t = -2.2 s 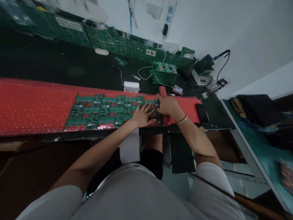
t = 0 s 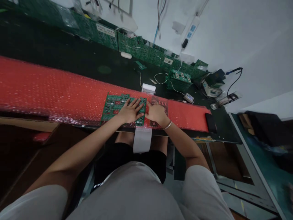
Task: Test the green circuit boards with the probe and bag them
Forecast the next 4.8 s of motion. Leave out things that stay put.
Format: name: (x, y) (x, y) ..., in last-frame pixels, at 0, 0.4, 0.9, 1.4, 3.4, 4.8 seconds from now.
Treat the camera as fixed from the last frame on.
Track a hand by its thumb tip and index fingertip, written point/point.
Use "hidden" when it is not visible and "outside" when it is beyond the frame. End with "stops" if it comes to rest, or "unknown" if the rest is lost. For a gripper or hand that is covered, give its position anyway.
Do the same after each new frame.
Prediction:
red bubble wrap bundle: (160, 110) (159, 113) (162, 109) (155, 106) (137, 102) (122, 62)
left hand: (143, 114)/(143, 104) (152, 124)/(151, 112) (138, 117)/(139, 106) (142, 118)/(143, 108) (124, 113)/(123, 104) (110, 66)/(108, 56)
right hand: (145, 113)/(148, 100) (161, 111)/(169, 103) (163, 106)/(165, 96) (150, 102)/(152, 98) (131, 97)/(134, 96) (119, 70)/(125, 66)

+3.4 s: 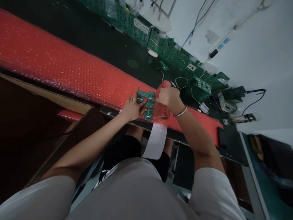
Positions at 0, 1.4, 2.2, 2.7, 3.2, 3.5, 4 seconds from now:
red bubble wrap bundle: (162, 101) (162, 62) (149, 65) (158, 59) (179, 148) (160, 147) (106, 121)
left hand: (146, 109)/(146, 100) (153, 64)/(150, 54) (145, 66)/(143, 58) (151, 57)/(149, 45) (173, 172)/(160, 136) (155, 178)/(140, 140) (49, 218)/outside
right hand: (158, 96)/(159, 96) (159, 69)/(161, 66) (145, 37)/(151, 35) (154, 67)/(158, 64) (157, 152)/(150, 146) (149, 161)/(152, 147) (115, 131)/(116, 111)

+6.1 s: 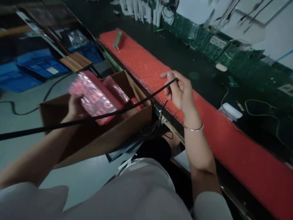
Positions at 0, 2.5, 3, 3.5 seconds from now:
black cable: (105, 116) (73, 122) (73, 122) hidden
left hand: (81, 92)/(88, 91) (125, 95)/(124, 98) (126, 97)/(130, 100) (284, 121)/(265, 112)

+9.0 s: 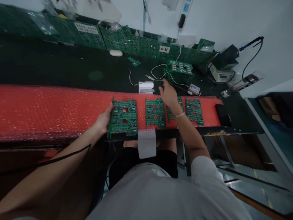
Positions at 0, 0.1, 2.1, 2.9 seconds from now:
green circuit board: (124, 118) (122, 115) (136, 113) (139, 113)
green circuit board: hidden hidden (108, 111) (115, 113)
left hand: (113, 103)/(121, 107) (111, 99)/(122, 104) (105, 101)/(106, 104) (118, 110)/(110, 99)
right hand: (160, 90)/(162, 82) (150, 106)/(153, 97) (137, 114)/(138, 110) (138, 115)/(138, 110)

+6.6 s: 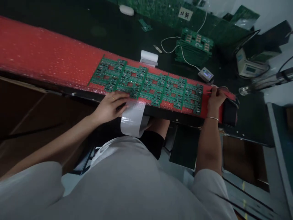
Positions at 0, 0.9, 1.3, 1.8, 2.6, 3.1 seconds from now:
test probe with white wire: (214, 88) (213, 87) (212, 87) (213, 87) (211, 82) (202, 81)
left hand: (128, 106)/(131, 101) (123, 112)/(126, 108) (124, 111)/(124, 108) (123, 109)/(124, 109) (177, 98)/(177, 100) (190, 101)/(190, 103)
right hand: (215, 87)/(211, 92) (214, 88)/(211, 93) (215, 88)/(211, 93) (215, 89)/(210, 93) (209, 82)/(209, 83) (199, 81)/(198, 83)

